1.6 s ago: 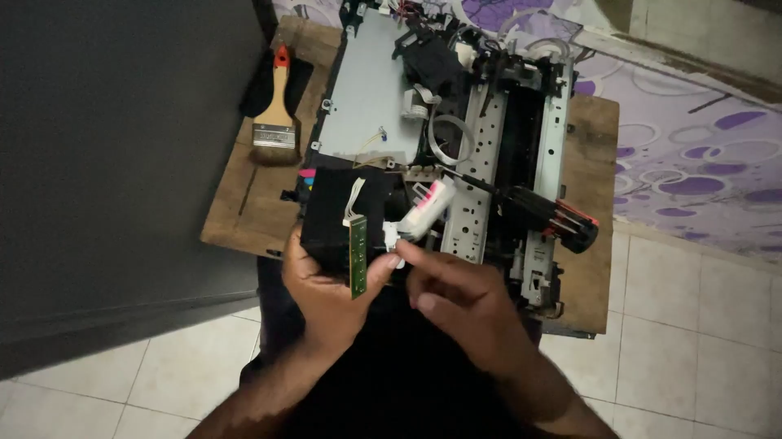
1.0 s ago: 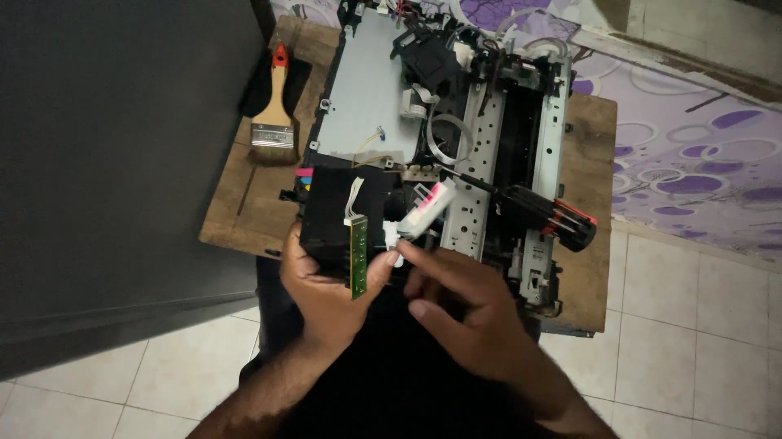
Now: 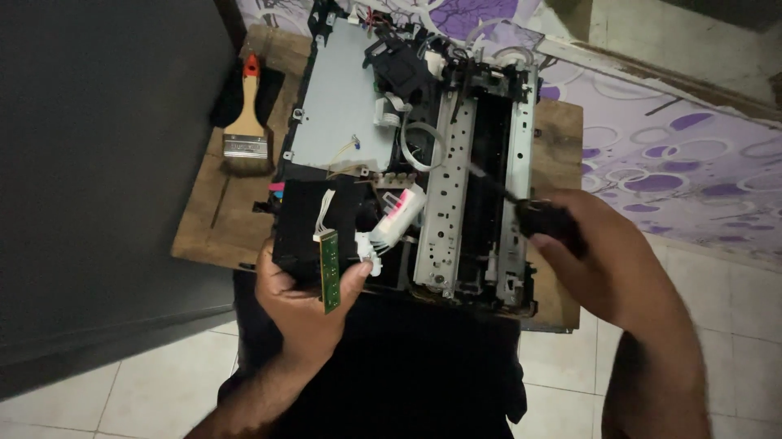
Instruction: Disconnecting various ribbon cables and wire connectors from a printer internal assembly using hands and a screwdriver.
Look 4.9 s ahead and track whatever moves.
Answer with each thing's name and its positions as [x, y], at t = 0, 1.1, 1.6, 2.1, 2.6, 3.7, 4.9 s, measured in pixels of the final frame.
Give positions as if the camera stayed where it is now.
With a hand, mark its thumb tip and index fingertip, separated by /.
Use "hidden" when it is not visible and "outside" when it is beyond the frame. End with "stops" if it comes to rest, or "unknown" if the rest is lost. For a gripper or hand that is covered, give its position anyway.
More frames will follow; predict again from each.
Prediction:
black and red screwdriver: [534, 216] [480, 282] [483, 287] [484, 282] [488, 277] [492, 277] [490, 271]
black printer subassembly with wired circuit board: [323, 229] [329, 231] [330, 233] [327, 231] [330, 245] [321, 270] [365, 289]
left hand: [362, 267]/[311, 241] [367, 270]/[317, 245] [369, 270]/[320, 251] [364, 271]/[314, 243] [346, 298]/[327, 266] [329, 321]/[327, 299] [382, 247]/[384, 231]
right hand: [540, 249]/[540, 210] [494, 311]/[451, 260] [495, 314]/[451, 267] [499, 311]/[460, 259] [505, 312]/[469, 255] [513, 310]/[475, 256] [499, 305]/[461, 244]

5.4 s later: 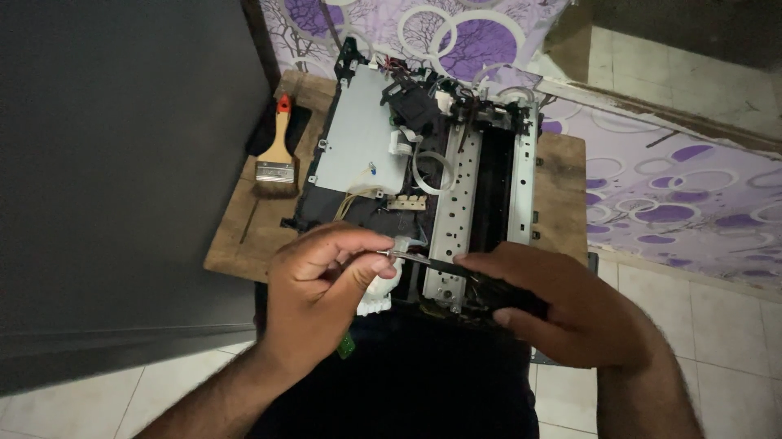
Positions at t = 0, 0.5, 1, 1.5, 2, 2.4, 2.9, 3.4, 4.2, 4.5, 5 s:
black and red screwdriver: [484, 285] [491, 290] [460, 290] [468, 315] [472, 314] [491, 346] [477, 330] [467, 313] [460, 306] [445, 291] [437, 281]
black printer subassembly with wired circuit board: [370, 296] [370, 296] [370, 296] [370, 296] [370, 296] [370, 296] [330, 281] [317, 280] [310, 282] stops
left hand: [387, 263]/[386, 248] [389, 261]/[393, 247] [384, 260]/[394, 246] [397, 263]/[413, 236] [333, 248]/[327, 191] [304, 345]/[282, 312] [351, 332]/[341, 305] [357, 321]/[343, 306] [355, 323]/[340, 305] stops
right hand: [499, 319]/[460, 265] [503, 320]/[466, 266] [495, 329]/[458, 278] [456, 351]/[451, 282] [460, 351]/[459, 282] [493, 380]/[467, 316] [507, 357]/[457, 310] [505, 336]/[446, 294] [506, 327]/[441, 291] [513, 313]/[443, 258] [510, 277]/[450, 260]

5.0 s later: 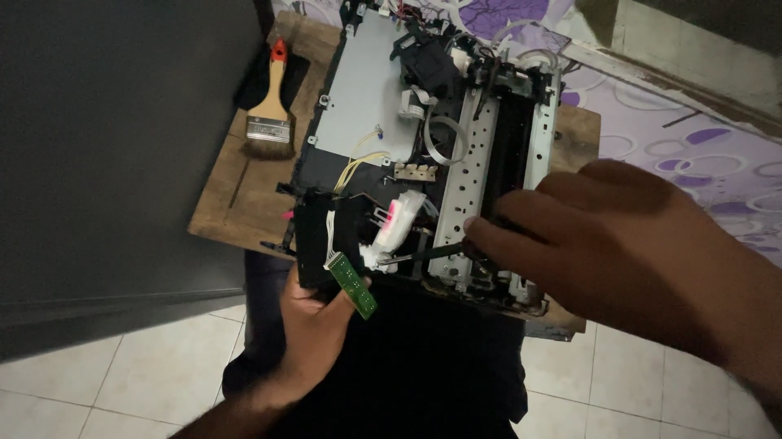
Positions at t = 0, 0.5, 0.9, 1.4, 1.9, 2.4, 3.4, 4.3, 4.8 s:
black and red screwdriver: [462, 249] [476, 256] [486, 255] [485, 252] [486, 258] [487, 255] [486, 250] [479, 242] [479, 241]
right hand: [541, 248]/[480, 228] [522, 278]/[504, 243] [530, 283]/[511, 242] [534, 289]/[496, 221] [512, 300]/[499, 236] [527, 305]/[500, 225] [515, 287]/[494, 214] [510, 268]/[494, 217] [510, 270]/[495, 216]

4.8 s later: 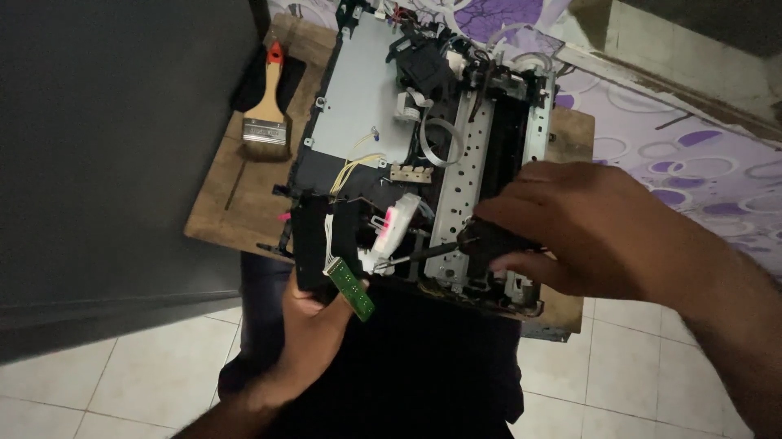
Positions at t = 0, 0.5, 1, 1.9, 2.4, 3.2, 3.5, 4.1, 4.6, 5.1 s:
black and red screwdriver: [474, 241] [473, 249] [486, 265] [494, 274] [497, 273] [484, 292] [484, 293] [502, 295] [509, 293] [515, 278]
black printer subassembly with wired circuit board: [332, 244] [331, 248] [343, 255] [344, 247] [350, 247] [350, 240] [361, 243] [364, 242] [366, 244] [357, 237]
left hand: [362, 291]/[349, 271] [358, 295]/[347, 275] [364, 304]/[356, 282] [364, 297]/[355, 278] [370, 296]/[360, 266] [365, 288]/[360, 270] [369, 293]/[367, 268] [380, 293]/[374, 273] [379, 293]/[374, 276] [373, 288]/[367, 265]
right hand: [505, 271]/[489, 217] [521, 274]/[486, 224] [524, 290]/[512, 256] [520, 311]/[504, 277] [528, 313]/[521, 265] [515, 311]/[473, 279] [519, 307]/[472, 278] [524, 305]/[483, 285] [527, 310]/[484, 286] [540, 294]/[499, 251]

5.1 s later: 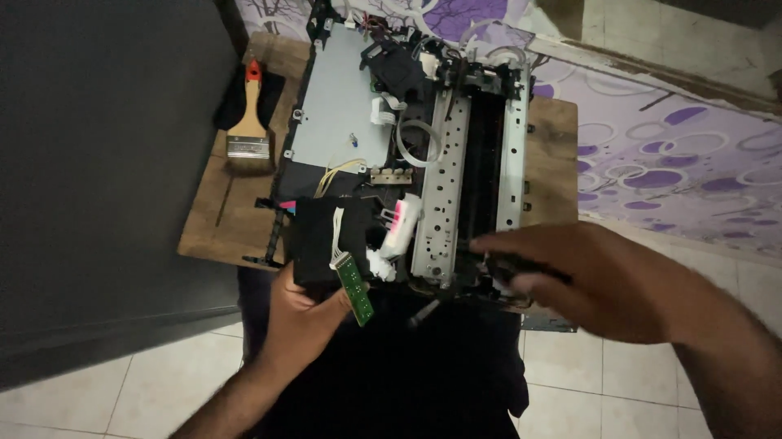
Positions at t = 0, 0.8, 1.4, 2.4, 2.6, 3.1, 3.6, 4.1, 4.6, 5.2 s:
black and red screwdriver: [494, 271] [504, 317] [479, 329] [478, 322] [479, 321] [435, 289] [420, 288] [419, 292] [431, 297] [427, 295]
left hand: [357, 292]/[349, 270] [368, 292]/[350, 282] [367, 289]/[347, 278] [366, 290]/[344, 280] [366, 290]/[342, 275] [364, 293]/[345, 280] [356, 292]/[338, 274] [356, 293]/[335, 278] [360, 296]/[343, 273] [361, 298]/[348, 277]
right hand: [518, 284]/[477, 245] [513, 332]/[482, 264] [486, 349]/[445, 300] [483, 346]/[444, 300] [484, 341]/[444, 300] [481, 327]/[439, 283] [480, 329]/[432, 287] [476, 329]/[424, 291] [494, 342]/[444, 291] [488, 333]/[440, 288]

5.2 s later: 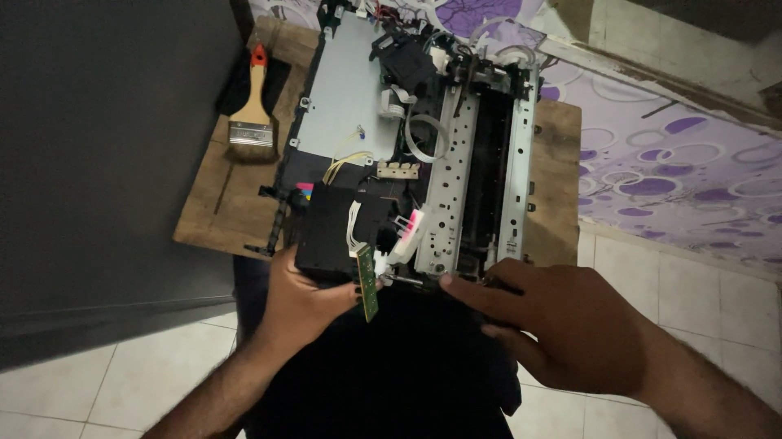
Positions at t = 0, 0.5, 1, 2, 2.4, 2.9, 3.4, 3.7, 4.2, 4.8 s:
black and red screwdriver: [436, 287] [433, 290] [441, 293] [554, 234] [549, 244] [545, 239] stops
black printer subassembly with wired circuit board: [346, 233] [350, 234] [350, 230] [342, 250] [334, 247] [333, 244] [340, 250] [348, 253] [355, 249] [353, 242]
left hand: [367, 288]/[354, 266] [365, 288]/[352, 263] [365, 286]/[350, 264] [334, 296]/[336, 281] [318, 284]/[313, 286] [324, 281]/[316, 284] [333, 291]/[340, 262] [349, 299]/[350, 269] [339, 289]/[306, 223] [335, 279]/[322, 216]
right hand: [494, 327]/[448, 280] [496, 331]/[446, 284] [489, 333]/[438, 291] [539, 253]/[557, 220] [531, 251]/[556, 220] [491, 305]/[492, 266] [390, 291]/[386, 242] [396, 287]/[395, 252] [398, 286]/[405, 258] [395, 294]/[396, 250]

